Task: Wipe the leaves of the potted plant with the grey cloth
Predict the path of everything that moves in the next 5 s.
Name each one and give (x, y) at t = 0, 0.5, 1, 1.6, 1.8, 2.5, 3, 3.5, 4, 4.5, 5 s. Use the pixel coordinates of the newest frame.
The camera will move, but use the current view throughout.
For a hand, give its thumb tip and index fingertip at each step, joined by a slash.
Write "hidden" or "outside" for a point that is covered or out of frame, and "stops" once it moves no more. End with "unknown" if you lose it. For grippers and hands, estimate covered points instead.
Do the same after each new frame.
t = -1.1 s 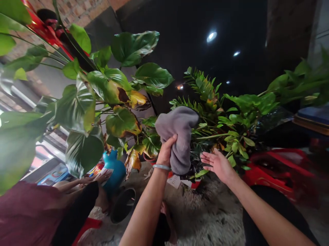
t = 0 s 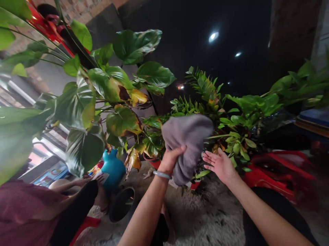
grey cloth: (188, 143) (192, 154) (192, 168) (194, 166) (168, 151) (171, 185) (161, 169) (152, 154) (149, 149) (149, 149) (161, 157)
left hand: (189, 148)/(185, 141) (191, 159)/(187, 149) (190, 170)/(185, 156) (189, 175)/(184, 158) (173, 152)/(170, 148) (172, 175)/(170, 172) (162, 163)/(161, 159) (153, 154)/(153, 151) (150, 150)/(149, 148) (150, 150)/(150, 147) (159, 157)/(158, 156)

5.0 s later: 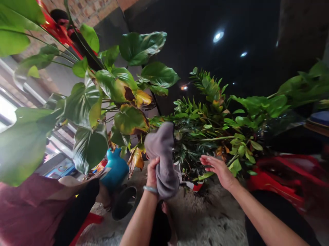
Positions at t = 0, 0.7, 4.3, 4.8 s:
grey cloth: (163, 157) (175, 131) (160, 161) (152, 157)
left hand: (161, 157)/(161, 157) (176, 136)/(177, 134) unknown
right hand: (206, 158)/(201, 157) (212, 152)/(202, 156) (158, 170)/(160, 165) (153, 166)/(154, 162)

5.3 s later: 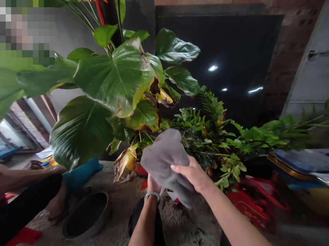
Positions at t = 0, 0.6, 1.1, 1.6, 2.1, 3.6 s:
grey cloth: (168, 164) (171, 157) (172, 157) (176, 154) (186, 159) (202, 199)
left hand: (152, 162)/(163, 161) (153, 164)/(162, 161) (154, 164)/(163, 162) (154, 163)/(164, 163) (154, 164)/(164, 161) (162, 165)/(165, 163)
right hand: (172, 168)/(169, 164) (174, 164)/(173, 161) (173, 164)/(172, 160) (176, 161)/(176, 158) (186, 163)/(186, 159) (202, 180)/(202, 185)

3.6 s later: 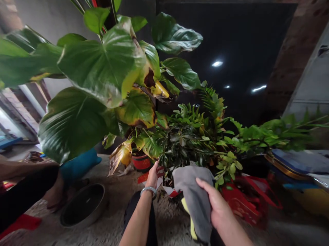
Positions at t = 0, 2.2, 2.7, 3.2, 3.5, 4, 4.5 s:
grey cloth: (194, 196) (172, 192) (175, 195) (197, 159) (205, 144) (219, 139) (221, 148)
right hand: (195, 178)/(196, 182) (170, 183)/(170, 177) (175, 183)/(176, 180) unknown

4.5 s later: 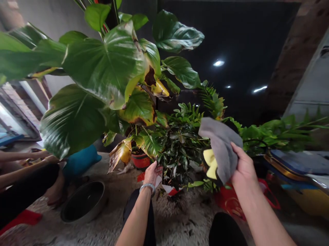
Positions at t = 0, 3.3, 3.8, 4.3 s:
grey cloth: (220, 147) (158, 159) (161, 161) (175, 163)
right hand: (224, 146)/(226, 145) (164, 164)/(165, 161) (164, 168)/(164, 164) (177, 170)/(178, 166)

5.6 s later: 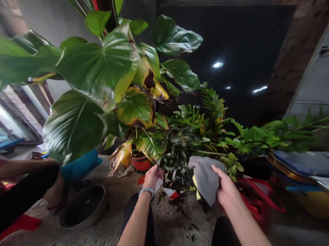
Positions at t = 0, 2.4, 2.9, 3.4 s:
grey cloth: (206, 177) (160, 161) (163, 170) (180, 166)
right hand: (208, 164)/(209, 165) (163, 163)/(163, 161) (167, 171)/(167, 168) (184, 168)/(184, 165)

